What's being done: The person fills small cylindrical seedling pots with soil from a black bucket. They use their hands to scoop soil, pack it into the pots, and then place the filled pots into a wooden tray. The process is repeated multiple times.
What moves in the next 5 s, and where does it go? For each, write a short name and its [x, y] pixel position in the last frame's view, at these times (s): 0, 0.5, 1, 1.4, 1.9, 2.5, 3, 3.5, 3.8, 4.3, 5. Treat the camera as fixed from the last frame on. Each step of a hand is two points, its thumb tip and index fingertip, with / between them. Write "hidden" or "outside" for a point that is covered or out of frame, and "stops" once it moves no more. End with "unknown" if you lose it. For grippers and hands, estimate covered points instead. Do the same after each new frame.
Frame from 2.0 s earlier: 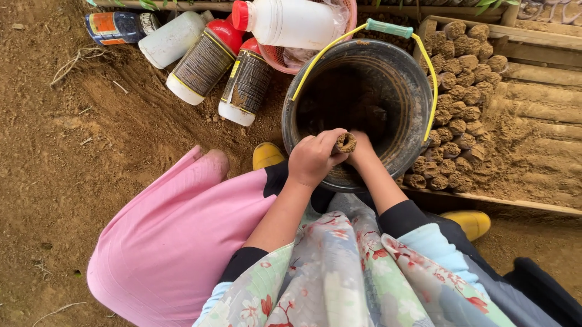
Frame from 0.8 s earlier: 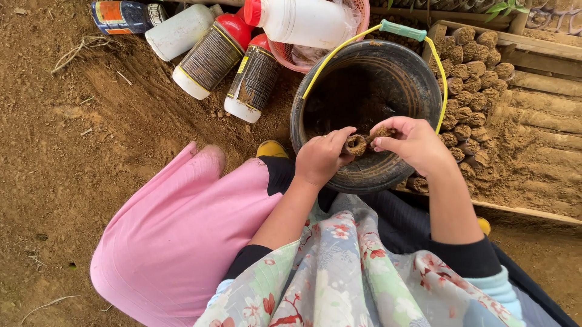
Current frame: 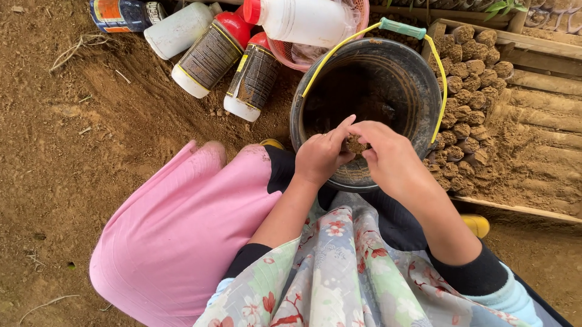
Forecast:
soil-filled plastic seedling pot: [354, 145] [350, 144] [350, 140] [352, 141] [351, 139] [352, 141] [354, 142] [355, 144] [360, 143] [456, 141] [501, 178]
left hand: [349, 156]/[353, 122] [352, 154]/[354, 114] [347, 148]/[349, 110] [348, 151]/[351, 112] [344, 148]/[348, 109] [347, 150]/[348, 108] [339, 135]/[340, 104] [343, 152]/[345, 105] [342, 150]/[347, 104] [352, 148]/[352, 109] [356, 140]/[359, 112]
right hand: [369, 151]/[349, 126] [383, 160]/[355, 147] [382, 138]/[372, 135] [347, 155]/[349, 153] [370, 143]/[365, 128] [388, 141]/[363, 109] [354, 162]/[345, 122] [352, 160]/[348, 120] [349, 152]/[348, 125] [443, 153]/[434, 131] [485, 183]/[483, 177]

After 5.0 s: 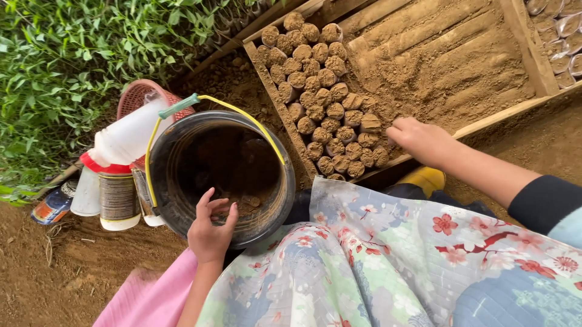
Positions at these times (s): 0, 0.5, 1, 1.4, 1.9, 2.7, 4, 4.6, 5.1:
soil-filled plastic seedling pot: [392, 144] [385, 138] [366, 136] stops
clear plastic seedling pot: hidden hidden hidden hidden hidden [240, 207] [232, 205] [231, 208] [226, 210]
left hand: [231, 206]/[209, 190] [229, 206]/[212, 190] [226, 206]/[213, 190] [220, 207]/[209, 194] [198, 216]/[200, 199] [219, 223]/[216, 199] [236, 211]/[230, 207] [237, 212]/[221, 203] [234, 212]/[222, 203]
right hand: [402, 141]/[396, 138] [401, 142]/[384, 131] [395, 141]/[383, 129] [359, 97]/[347, 105] [244, 192]/[237, 189] [255, 202]/[256, 197] [238, 207]/[227, 200] [239, 207]/[226, 192] [237, 210]/[222, 211]

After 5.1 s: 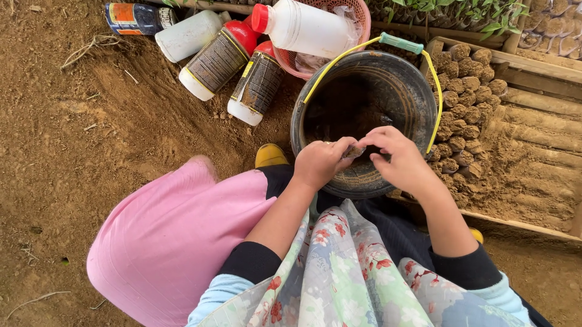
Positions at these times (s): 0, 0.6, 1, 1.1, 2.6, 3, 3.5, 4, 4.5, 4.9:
left hand: [349, 156]/[349, 141] [343, 147]/[344, 130] [343, 147]/[345, 136] [343, 150]/[344, 135] [343, 151]/[341, 139] stops
right hand: [374, 157]/[360, 148] [355, 148]/[349, 136] [339, 169]/[346, 158] [347, 160]/[349, 152] [362, 157]/[359, 145] [360, 152]/[355, 149] [362, 151]/[355, 148] [377, 144]/[367, 143] [369, 141]/[359, 140] [362, 141]/[354, 139]

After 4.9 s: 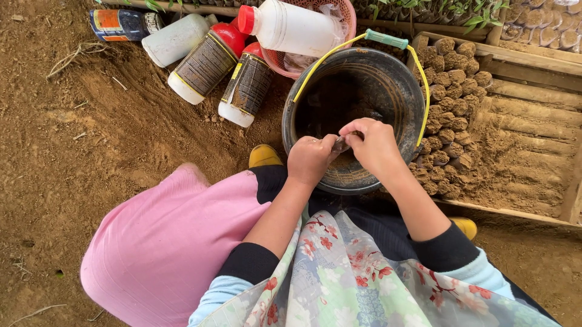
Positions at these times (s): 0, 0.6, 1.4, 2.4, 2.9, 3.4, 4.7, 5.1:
left hand: [334, 149]/[330, 139] [336, 155]/[332, 140] [336, 149]/[331, 143] [341, 153]/[337, 139] stops
right hand: [351, 138]/[343, 136] [354, 148]/[344, 149] [357, 148]/[343, 142] [363, 144]/[353, 142] [336, 159]/[337, 158] [387, 107]/[375, 119] [365, 116]/[356, 143] [368, 124]/[351, 151]

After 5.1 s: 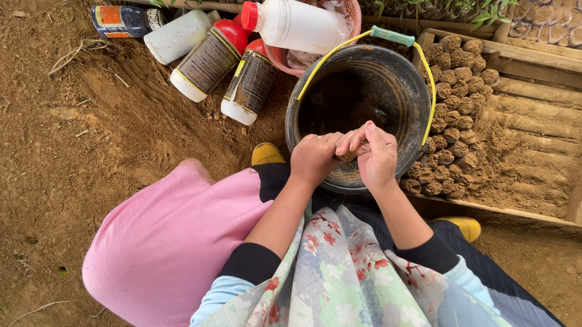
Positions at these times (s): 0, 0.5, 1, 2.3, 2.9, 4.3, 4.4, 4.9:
left hand: [345, 156]/[337, 146] [343, 162]/[342, 139] [345, 156]/[346, 137] [340, 167]/[345, 117] [339, 170]/[348, 121] [332, 148]/[349, 115] [332, 147]/[348, 115] [339, 155]/[347, 113]
right hand: [371, 123]/[354, 150] [363, 166]/[353, 151] [352, 157]/[351, 154] [344, 163]/[350, 165] [343, 174]/[348, 167] [355, 140]/[351, 128] [369, 127]/[362, 122] [368, 125]/[358, 132]

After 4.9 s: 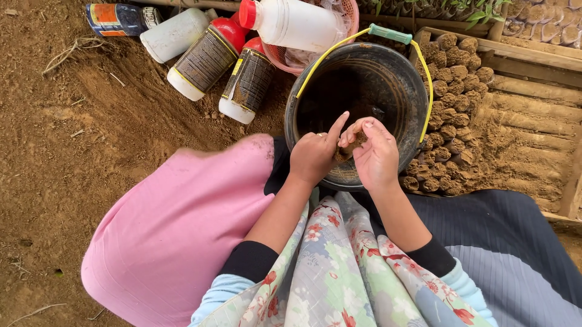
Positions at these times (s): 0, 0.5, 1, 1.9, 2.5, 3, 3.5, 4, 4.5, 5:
clear plastic seedling pot: [343, 153] [343, 153] [338, 154] [340, 152] [346, 149] [375, 144] [518, 183] [451, 185] [434, 185] [426, 186]
left hand: [338, 153]/[345, 111] [331, 153]/[343, 111] [333, 154]/[340, 109] [331, 146]/[340, 108] [332, 150]/[342, 107] [330, 144]/[345, 111] [339, 143]/[348, 117] [331, 142]/[343, 127] [330, 139]/[340, 131] [328, 139]/[336, 132]
right hand: [367, 123]/[357, 130] [363, 134]/[349, 144] [337, 174]/[334, 138] [329, 179]/[343, 136] [343, 159]/[343, 135] [385, 154]/[380, 141] [517, 199]/[515, 183] [449, 197]/[455, 184] [429, 196]/[437, 180] [425, 199]/[428, 182]

